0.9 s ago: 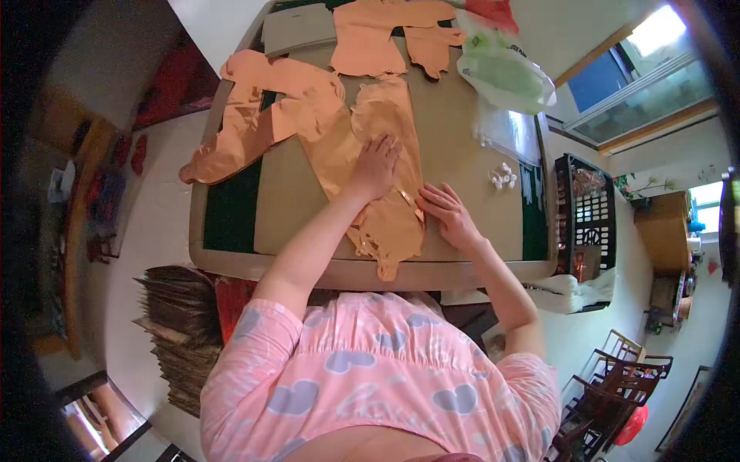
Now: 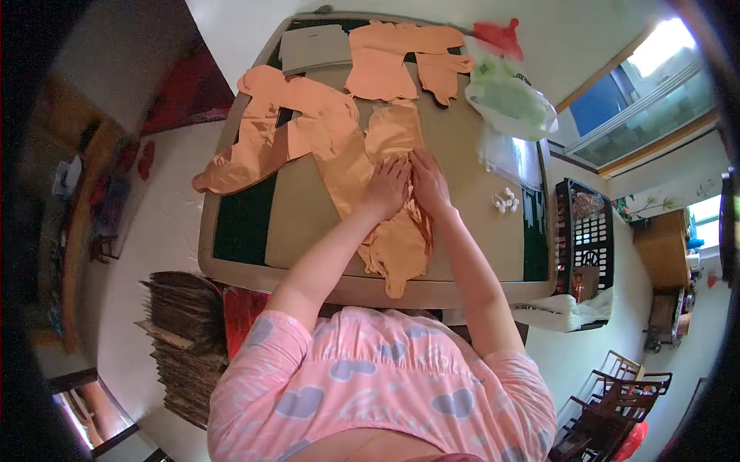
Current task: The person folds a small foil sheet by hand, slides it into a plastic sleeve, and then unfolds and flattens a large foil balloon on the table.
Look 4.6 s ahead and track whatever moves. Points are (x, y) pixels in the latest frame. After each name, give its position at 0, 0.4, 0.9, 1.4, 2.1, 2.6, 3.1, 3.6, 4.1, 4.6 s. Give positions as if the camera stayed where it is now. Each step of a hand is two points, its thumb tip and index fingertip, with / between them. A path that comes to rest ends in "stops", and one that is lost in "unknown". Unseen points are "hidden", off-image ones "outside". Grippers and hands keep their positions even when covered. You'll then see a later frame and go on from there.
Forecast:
rose gold foil balloon: (388, 206) (381, 197) (383, 194) (389, 191) (392, 194) (388, 194) (383, 199) (400, 194) stops
left hand: (406, 183)/(407, 163) (327, 156)/(309, 145) (331, 140)/(315, 134) (376, 137)/(366, 132) (398, 129)/(391, 127) (349, 129)/(338, 125) (320, 145)/(306, 146) (398, 135)/(393, 139) (403, 173)/(397, 152) (399, 172)/(394, 149)
right hand: (417, 170)/(413, 153) (414, 171)/(412, 155) (414, 171)/(411, 154) (415, 171)/(412, 155) (416, 171)/(413, 154) (413, 172)/(405, 156) (415, 174)/(405, 157) (415, 174)/(408, 156) (414, 174)/(408, 157) (405, 156)/(403, 140)

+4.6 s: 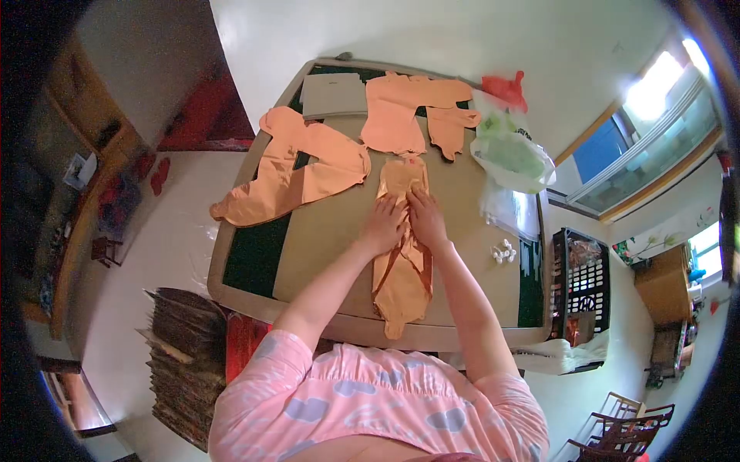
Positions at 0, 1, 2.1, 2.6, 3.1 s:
left hand: (404, 222)/(401, 201) (385, 221)/(381, 202) (367, 300)/(367, 249) (397, 217)/(391, 197) (401, 229)/(399, 199)

